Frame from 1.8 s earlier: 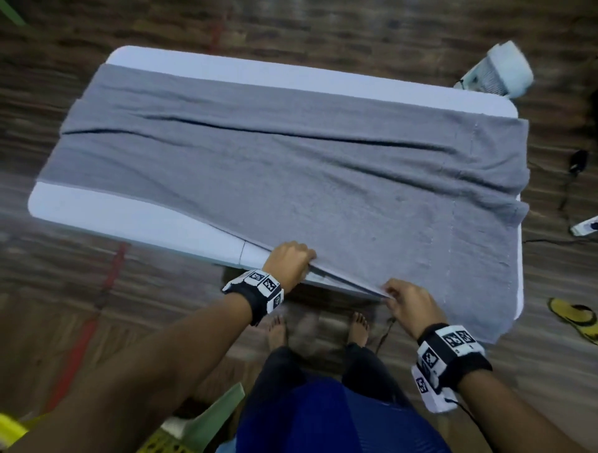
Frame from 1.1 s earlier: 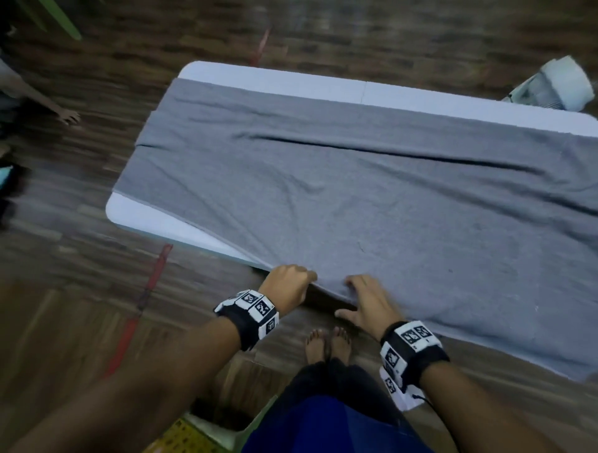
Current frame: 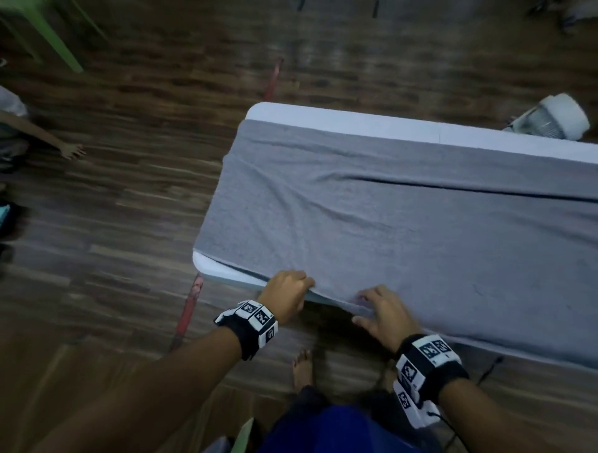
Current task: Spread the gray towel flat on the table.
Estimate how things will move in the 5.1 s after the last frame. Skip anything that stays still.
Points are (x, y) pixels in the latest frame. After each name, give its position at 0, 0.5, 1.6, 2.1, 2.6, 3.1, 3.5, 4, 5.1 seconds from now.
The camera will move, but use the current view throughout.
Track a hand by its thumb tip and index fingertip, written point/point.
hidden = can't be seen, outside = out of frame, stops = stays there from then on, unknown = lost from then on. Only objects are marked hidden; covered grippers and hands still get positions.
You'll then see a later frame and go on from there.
gray towel: (420, 234) (389, 228) outside stops
left hand: (293, 304)/(306, 294) (211, 267)/(217, 259) unknown
right hand: (353, 319)/(355, 300) (320, 302)/(317, 299) unknown

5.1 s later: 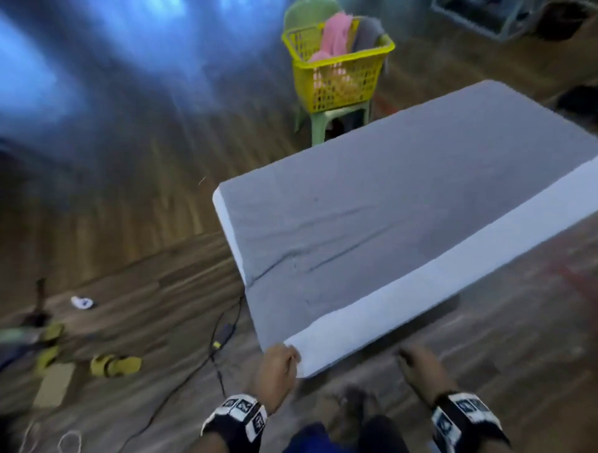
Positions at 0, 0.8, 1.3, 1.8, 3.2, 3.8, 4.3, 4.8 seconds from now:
gray towel: (392, 196) (406, 213) (429, 226) (460, 237) (591, 154) (583, 150) outside outside

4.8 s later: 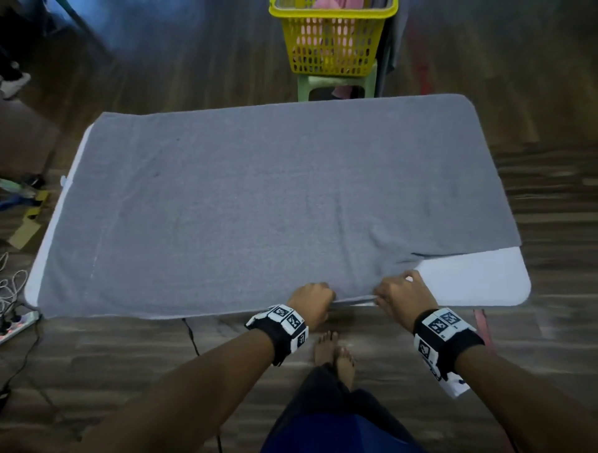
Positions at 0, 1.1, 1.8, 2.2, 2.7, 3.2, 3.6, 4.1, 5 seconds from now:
gray towel: (280, 201) (324, 200) (334, 205) (336, 207) (327, 197) (308, 186) (322, 185) (335, 185) (290, 173)
left hand: (320, 305)/(326, 300) (408, 299)/(409, 295) (399, 323)/(414, 312) (399, 327)/(413, 315) (418, 273)/(408, 264) (403, 278)/(404, 223) (438, 272)/(432, 217) (435, 288)/(428, 226) unknown
right hand: (385, 316)/(386, 311) (535, 300)/(526, 297) (544, 317)/(550, 313) (543, 319)/(550, 315) (500, 241)/(507, 245) (404, 186)/(401, 155) (431, 182)/(426, 150) (442, 199)/(431, 162) unknown

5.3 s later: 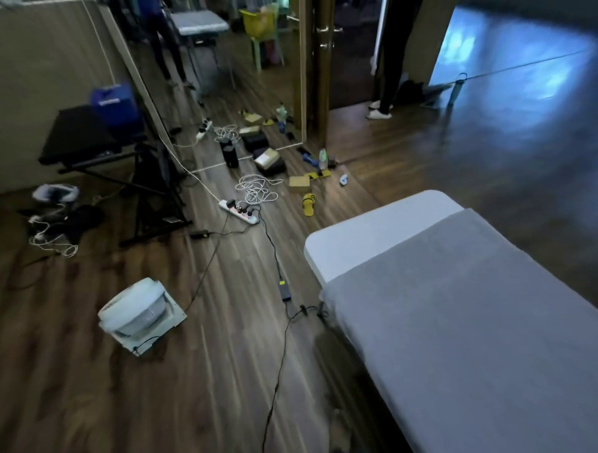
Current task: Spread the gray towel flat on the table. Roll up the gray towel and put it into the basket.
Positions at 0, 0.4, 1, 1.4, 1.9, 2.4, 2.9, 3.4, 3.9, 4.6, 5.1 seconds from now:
gray towel: (491, 350) (491, 350) (491, 350) (491, 350) (491, 350) (491, 350) (510, 302) (514, 309) (515, 301) (505, 283) (471, 258)

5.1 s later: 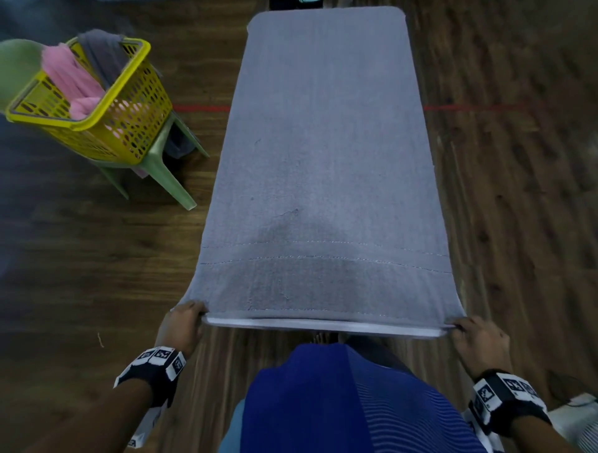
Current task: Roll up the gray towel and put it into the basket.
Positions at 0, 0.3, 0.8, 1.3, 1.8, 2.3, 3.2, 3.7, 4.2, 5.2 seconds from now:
gray towel: (325, 154) (326, 150) (325, 148) (324, 140) (322, 139) (323, 139) (325, 134) (324, 133) (322, 129) (325, 153)
left hand: (202, 324)/(208, 318) (200, 311)/(202, 296) (205, 307)/(209, 295) (200, 295)/(203, 282) (201, 296)/(205, 283) (200, 291)/(204, 277) (201, 288)/(203, 275) (211, 282)/(213, 274) (208, 279)/(216, 265) (206, 306)/(207, 293)
right hand: (459, 332)/(452, 328) (453, 315)/(453, 308) (447, 321)/(446, 309) (453, 303)/(453, 290) (446, 308)/(440, 293) (451, 299)/(446, 290) (449, 289)/(446, 281) (444, 282)/(439, 274) (436, 286)/(430, 271) (443, 300)/(441, 288)

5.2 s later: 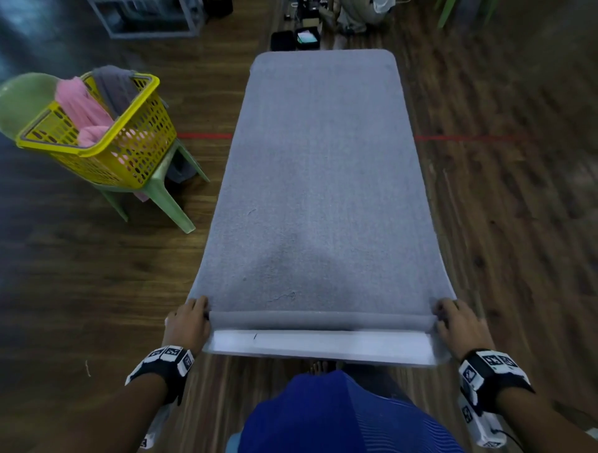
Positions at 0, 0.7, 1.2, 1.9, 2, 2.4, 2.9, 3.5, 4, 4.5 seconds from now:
gray towel: (322, 182) (323, 170) (322, 160) (322, 170) (322, 176) (323, 190) stops
left hand: (202, 332)/(204, 319) (207, 309)/(210, 296) (214, 283)/(217, 274) (215, 313)/(220, 299) (214, 326)/(218, 310) (213, 333)/(215, 322) (217, 334)/(220, 321) (220, 315)/(226, 303) (228, 314)/(228, 302) (226, 311)/(229, 301)
right hand: (441, 326)/(438, 315) (435, 313)/(432, 301) (427, 284)/(423, 272) (431, 319)/(422, 301) (433, 333)/(424, 311) (435, 331)/(430, 319) (433, 340)/(427, 321) (426, 314)/(418, 297) (418, 328)/(416, 308) (419, 307)/(414, 293)

